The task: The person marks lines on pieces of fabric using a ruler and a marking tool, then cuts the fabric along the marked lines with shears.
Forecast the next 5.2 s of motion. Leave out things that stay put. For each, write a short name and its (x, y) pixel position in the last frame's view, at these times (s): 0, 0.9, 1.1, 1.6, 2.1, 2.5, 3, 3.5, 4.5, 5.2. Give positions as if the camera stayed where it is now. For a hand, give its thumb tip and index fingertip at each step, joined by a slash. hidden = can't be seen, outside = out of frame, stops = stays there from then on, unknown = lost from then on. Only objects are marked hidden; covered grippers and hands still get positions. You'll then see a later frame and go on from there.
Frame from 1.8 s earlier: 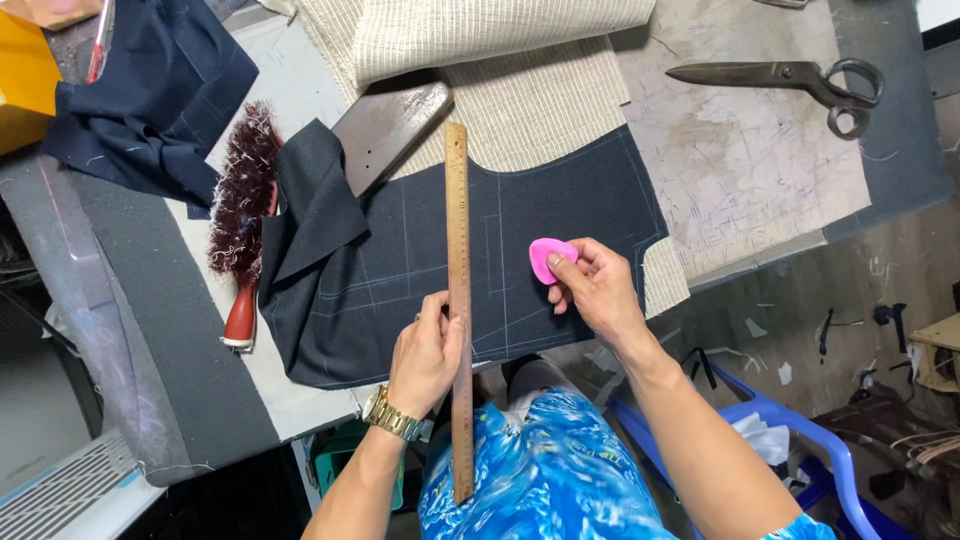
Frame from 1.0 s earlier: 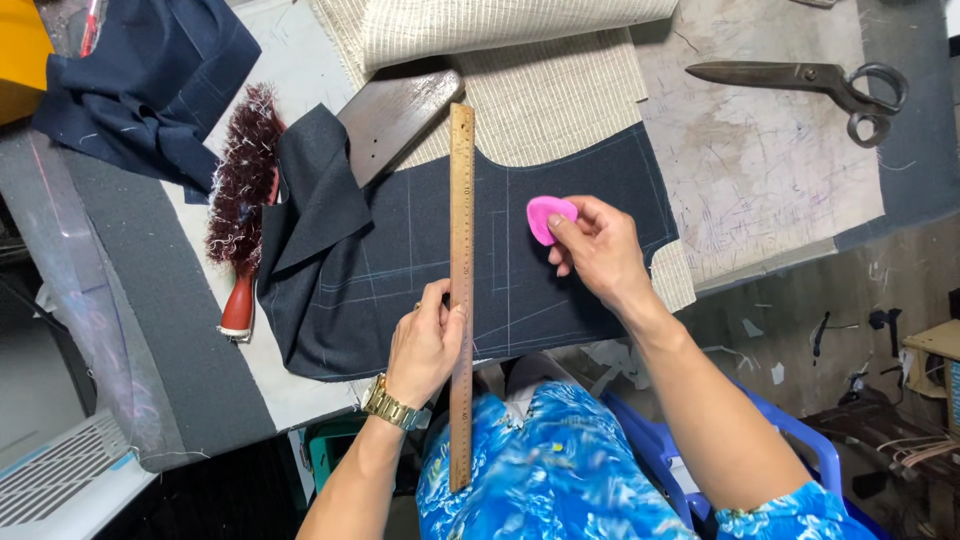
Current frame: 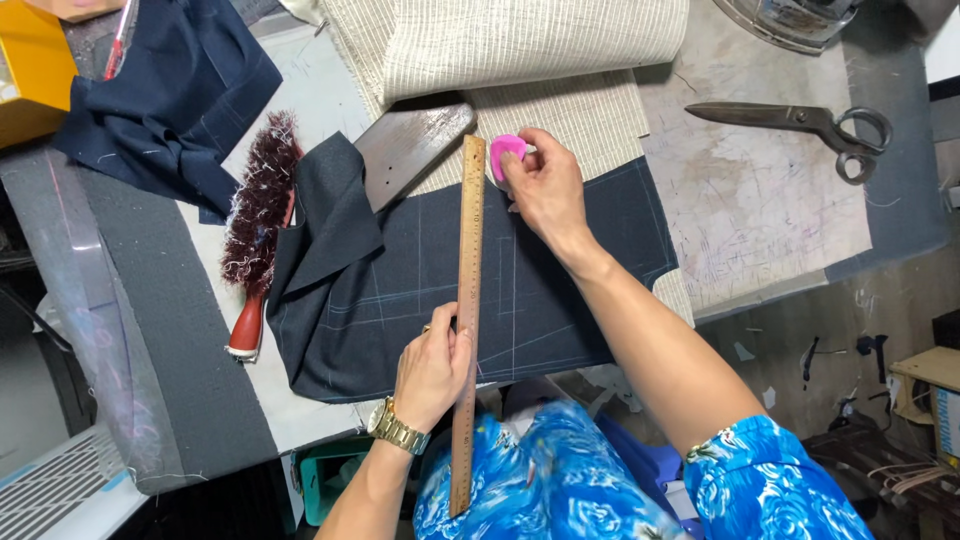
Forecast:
wooden ruler: (468, 320) (481, 316) (562, 326) (600, 332) (52, 321) (447, 303) (464, 322) (464, 315) stops
pink tailor's chalk: (507, 156) (680, 339) (636, 351) (643, 342) (645, 331) (575, 312) (559, 277) (543, 244) (500, 148) (495, 146)
dark chalk-lined fabric panel: (447, 282) (447, 282) (447, 282) (448, 266) (284, 244) stops
left hand: (465, 335)/(463, 311) (476, 334)/(480, 306) (562, 355)/(545, 320) (581, 363)/(572, 349) (165, 329)/(153, 344) (439, 314)/(433, 300) (463, 332)/(460, 308) stops
right hand: (508, 157)/(514, 141) (679, 331)/(675, 332) (641, 350)/(638, 350) (642, 344)/(636, 344) (650, 333)/(635, 327) (577, 308)/(573, 314) (560, 279)/(558, 274) (547, 251)/(553, 238) (498, 155)/(500, 141) (494, 148)/(489, 145)

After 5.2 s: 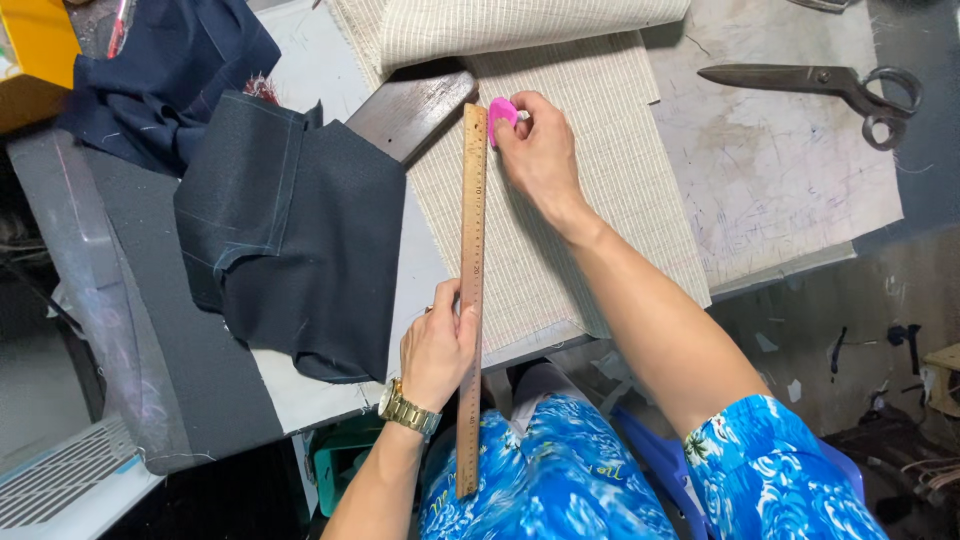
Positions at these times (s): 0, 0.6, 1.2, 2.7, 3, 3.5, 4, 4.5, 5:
wooden ruler: (471, 295) (469, 304) (420, 296) (381, 259) (381, 257) (385, 259) (385, 265) (395, 293) (397, 294)
pink tailor's chalk: (501, 118) (502, 407) (572, 270) (503, 128) (504, 125) (504, 124) (473, 200) (500, 154) (490, 140)
left hand: (471, 310)/(464, 286) (465, 311)/(459, 286) (417, 289)/(417, 273) (393, 250)/(402, 204) (392, 248)/(408, 205) (397, 249)/(412, 207) (397, 257)/(412, 213) (405, 281)/(406, 234) (406, 283)/(405, 235)
right hand: (500, 120)/(495, 118) (511, 399)/(511, 399) (575, 282)/(565, 281) (494, 132)/(514, 116) (491, 131)/(507, 118) (493, 129)/(508, 118) (463, 202)/(479, 190) (494, 160)/(501, 144) (484, 140)/(488, 130)

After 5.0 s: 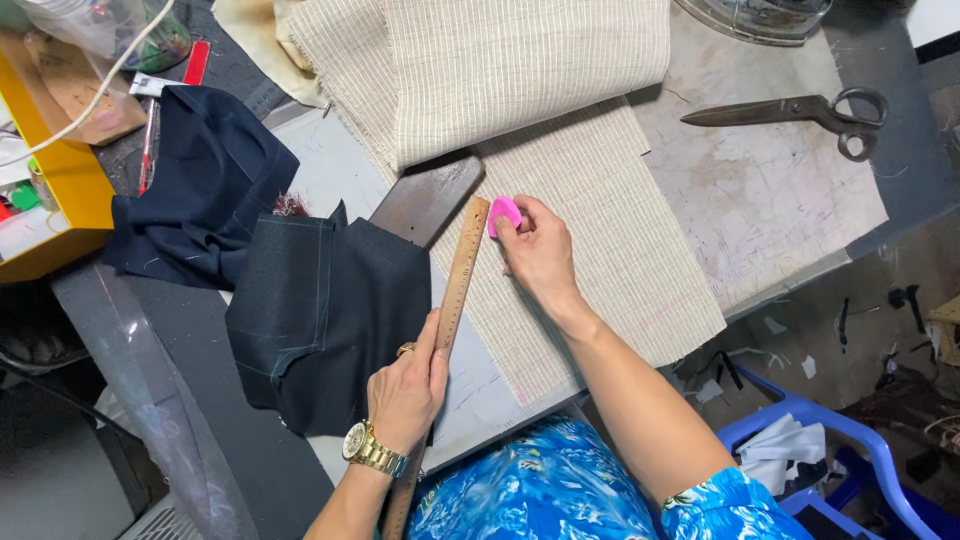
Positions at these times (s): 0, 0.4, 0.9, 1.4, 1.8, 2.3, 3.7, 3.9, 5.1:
wooden ruler: (435, 368) (435, 370) (450, 386) (450, 386) (452, 387) (471, 408) (490, 419) (490, 420) (501, 427)
pink tailor's chalk: (502, 216) (489, 266) (513, 258) (495, 240) (489, 257) (517, 285) (499, 282) (491, 279) (519, 329)
left hand: (441, 355)/(434, 310) (440, 355)/(433, 311) (452, 376)/(440, 333) (452, 375)/(440, 333) (454, 374)/(440, 333) (470, 396)/(452, 356) (488, 405)/(463, 368) (485, 409)/(465, 369) (498, 415)/(474, 376)
right hand: (498, 218)/(499, 206) (486, 264)/(484, 267) (508, 266)/(509, 247) (490, 246)/(489, 233) (485, 268)/(484, 261) (513, 297)/(510, 279) (496, 295)/(491, 281) (484, 290)/(485, 273) (517, 344)/(514, 323)

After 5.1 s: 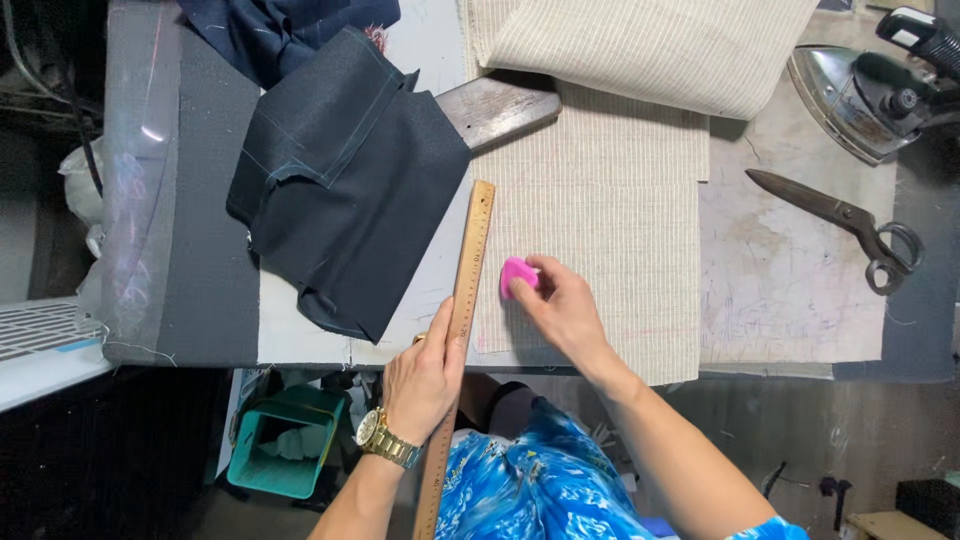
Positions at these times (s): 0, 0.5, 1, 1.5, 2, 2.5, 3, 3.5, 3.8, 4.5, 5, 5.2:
wooden ruler: (453, 357) (457, 358) (456, 357) (463, 363) (464, 363) (466, 364) (467, 368) (451, 368) (251, 276) (258, 302) (280, 281) (280, 281)
pink tailor's chalk: (516, 276) (508, 245) (501, 242) (509, 294) (496, 256) (494, 352) (496, 278) (534, 406) (747, 293) (782, 293) stops
large metal shears: (846, 214) (846, 214) (846, 214) (846, 214) (846, 214) (846, 214) (846, 214) (846, 214) (846, 214) (850, 210) (825, 212) (820, 212)
left hand: (456, 343)/(452, 299) (458, 345)/(452, 300) (459, 342)/(453, 298) (463, 343)/(455, 299) (462, 343)/(452, 300) (464, 342)/(455, 300) (464, 346)/(453, 304) (444, 341)/(430, 303) (230, 264)/(211, 237) (260, 282)/(233, 277) (489, 140)/(480, 99) (518, 127)/(492, 69)
right hand: (508, 286)/(513, 271) (497, 252)/(506, 236) (492, 253)/(498, 239) (501, 303)/(507, 286) (487, 264)/(495, 248) (489, 351)/(491, 331) (487, 289)/(491, 273) (538, 413)/(530, 390) (736, 305)/(741, 286) (867, 247)/(867, 229) (857, 264)/(843, 238) (862, 261)/(846, 235)

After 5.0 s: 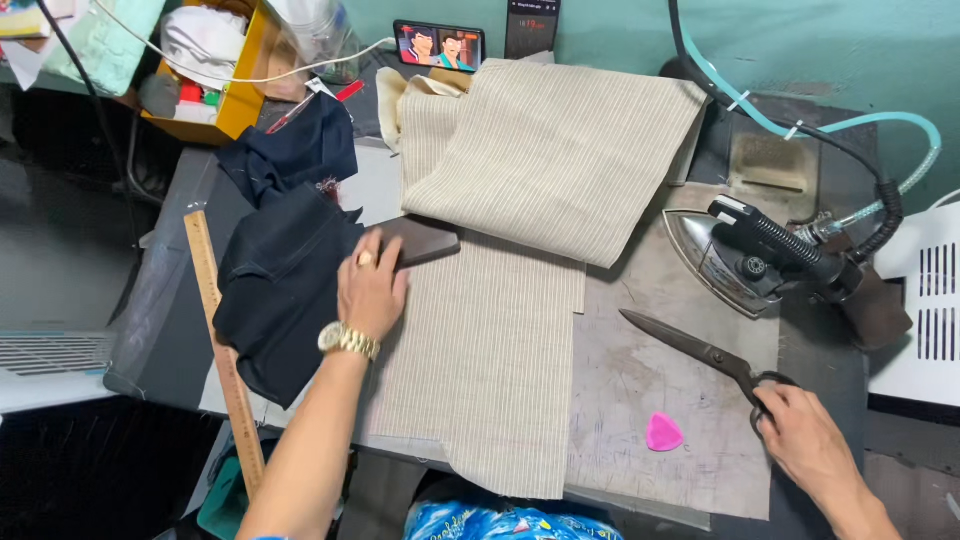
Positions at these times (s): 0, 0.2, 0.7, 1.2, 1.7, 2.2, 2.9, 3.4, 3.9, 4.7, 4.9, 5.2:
large metal shears: (723, 361) (717, 361) (651, 406) (614, 380) (505, 274) (504, 254) (479, 270) (767, 424) (763, 431) stops
flat metal weight: (414, 241) (417, 238) (334, 236) (334, 236) (334, 236) (334, 236) (334, 236) (334, 236) hidden hidden hidden hidden
large beige striped cloth: (547, 158) (547, 158) (547, 158) (547, 158) (547, 158) (547, 158) (547, 158) (544, 161) (403, 136) (284, 142) stops
small beige striped fabric piece: (473, 390) (473, 390) (473, 390) (455, 389) (457, 390) (458, 390) (459, 387) (476, 392) (476, 392) (481, 377) (476, 382) (484, 408)
left hand: (395, 269)/(392, 240) (428, 260)/(413, 217) (408, 285)/(412, 271) (481, 363)/(497, 353) (497, 393)/(486, 354) (465, 376)/(489, 356) (477, 382)/(494, 349) (459, 201)/(390, 174) (276, 113)/(267, 119) (351, 358)/(353, 336) (376, 350)/(371, 323) (435, 337)/(439, 314)
right hand: (766, 419)/(756, 390) (768, 416)/(756, 388) (688, 436)/(681, 464) (661, 408)/(639, 435) (545, 293)/(571, 299) (540, 284)/(556, 261) (521, 326)/(531, 283) (758, 474)/(795, 451) (754, 501)/(767, 463) (473, 338)/(501, 305) (476, 333)/(492, 336) (491, 342)/(496, 349)

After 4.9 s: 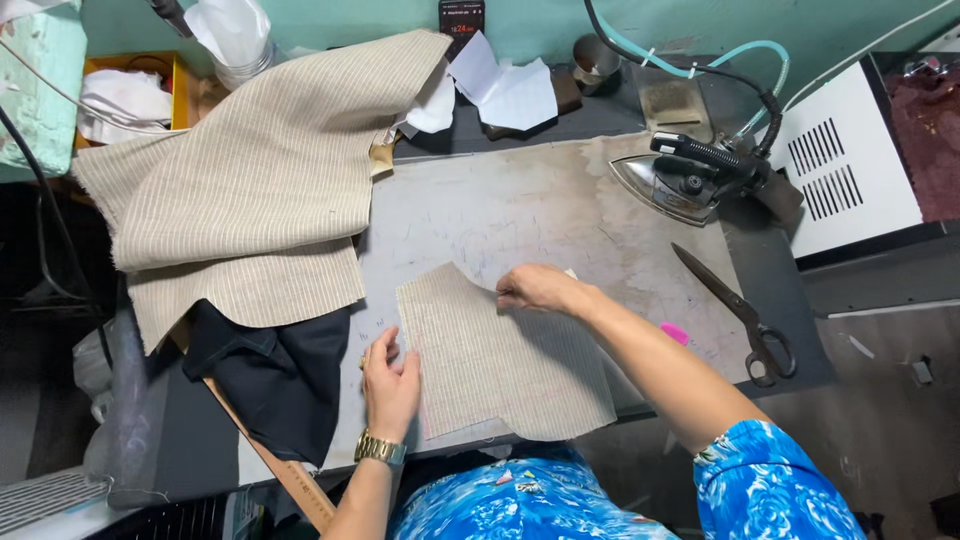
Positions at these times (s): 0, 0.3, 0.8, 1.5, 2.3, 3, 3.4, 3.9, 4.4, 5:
large metal shears: (741, 310) (741, 310) (741, 310) (741, 310) (736, 314) (721, 330) (639, 292) (578, 218) (581, 209) (582, 204)
small beige striped fabric piece: (502, 357) (524, 371) (505, 311) stops
left hand: (412, 352)/(397, 330) (468, 318)/(466, 295) (450, 339)/(440, 339) (484, 357)/(488, 346) (512, 311)/(522, 299) (529, 298)/(537, 280) (514, 370)/(513, 346) (507, 376)/(505, 356) (526, 373)/(526, 353) (527, 361)/(526, 345)
right hand: (497, 306)/(510, 305) (522, 303)/(526, 309) (577, 300)/(589, 287) (557, 334)/(564, 318) (741, 370)/(742, 352) (744, 384)/(744, 362) (633, 347)/(634, 337) (578, 258)/(584, 245) (581, 251)/(590, 235) (580, 247)/(591, 234)

